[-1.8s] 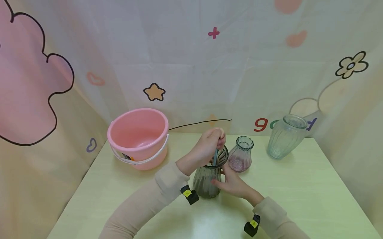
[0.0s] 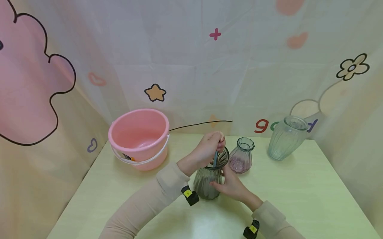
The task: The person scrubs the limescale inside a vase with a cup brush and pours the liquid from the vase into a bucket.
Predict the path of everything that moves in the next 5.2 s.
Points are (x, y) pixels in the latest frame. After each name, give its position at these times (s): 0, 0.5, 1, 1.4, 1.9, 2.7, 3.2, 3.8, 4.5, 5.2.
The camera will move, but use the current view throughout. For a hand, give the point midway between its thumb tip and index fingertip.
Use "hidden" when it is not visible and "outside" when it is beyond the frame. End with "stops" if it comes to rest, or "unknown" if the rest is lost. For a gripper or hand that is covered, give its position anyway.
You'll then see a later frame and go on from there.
blue-handled white sponge cup brush: (215, 164) (214, 159) (211, 140) (212, 149) (214, 164) (214, 165) (213, 150) (210, 139) (214, 164) (214, 165)
left hand: (219, 138) (217, 132) (213, 114) (214, 123) (217, 137) (218, 137) (216, 124) (213, 114) (217, 137) (216, 138)

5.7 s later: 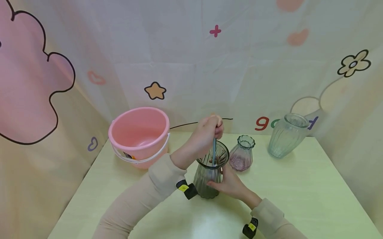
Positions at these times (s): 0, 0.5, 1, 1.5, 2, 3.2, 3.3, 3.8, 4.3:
blue-handled white sponge cup brush: (214, 151) (210, 138) (210, 132) (198, 115) (172, 125) (166, 193) stops
left hand: (216, 125) (213, 112) (212, 108) (193, 75) (182, 74) (188, 141) (188, 142) (187, 148) (184, 150)

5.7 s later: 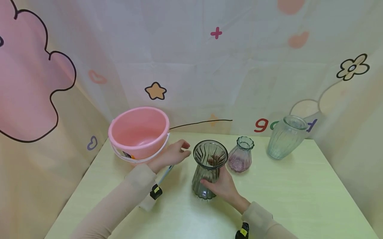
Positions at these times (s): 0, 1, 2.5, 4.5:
tall gray ribbed glass vase: (208, 173) (197, 146) (184, 105) (189, 106)
left hand: (191, 147) (121, 121) (120, 129) (119, 124)
right hand: (208, 164) (198, 145) (177, 110) (190, 105)

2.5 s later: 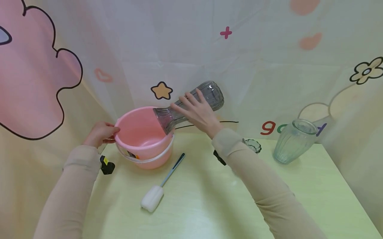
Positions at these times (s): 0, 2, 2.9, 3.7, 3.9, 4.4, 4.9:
tall gray ribbed glass vase: (190, 106) (196, 107) (206, 124) (212, 134) stops
left hand: (125, 128) (125, 123) (201, 125) (210, 132) stops
right hand: (183, 110) (196, 105) (205, 117) (211, 128) (211, 128) (213, 129) (215, 127)

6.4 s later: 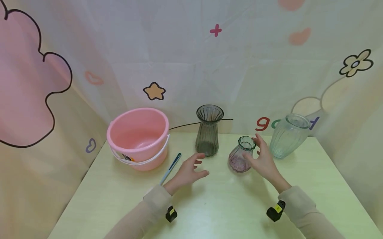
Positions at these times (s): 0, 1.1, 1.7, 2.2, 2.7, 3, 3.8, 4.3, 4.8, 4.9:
small purple glass vase: (242, 156) (242, 156) (239, 159) (224, 168) (212, 175) (210, 177) stops
left hand: (207, 160) (234, 155) (234, 156) (222, 165) (210, 172) (208, 173) (197, 165) (185, 158) (181, 154) (181, 153)
right hand: (247, 142) (241, 151) (238, 154) (225, 163) (214, 169) (213, 171) stops

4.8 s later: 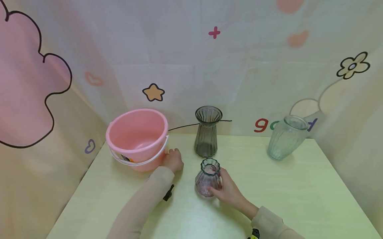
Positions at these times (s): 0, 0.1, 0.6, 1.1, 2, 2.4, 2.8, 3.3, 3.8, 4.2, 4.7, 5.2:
blue-handled white sponge cup brush: hidden hidden (171, 172) (175, 158) (211, 140) (212, 145) (214, 153) (213, 154) (211, 167) (212, 166) (211, 158) (209, 160)
left hand: (180, 155) (180, 154) (187, 152) (198, 130) (216, 108) (219, 115) (225, 121) (220, 122) (211, 139) (215, 142) (213, 133) (211, 136)

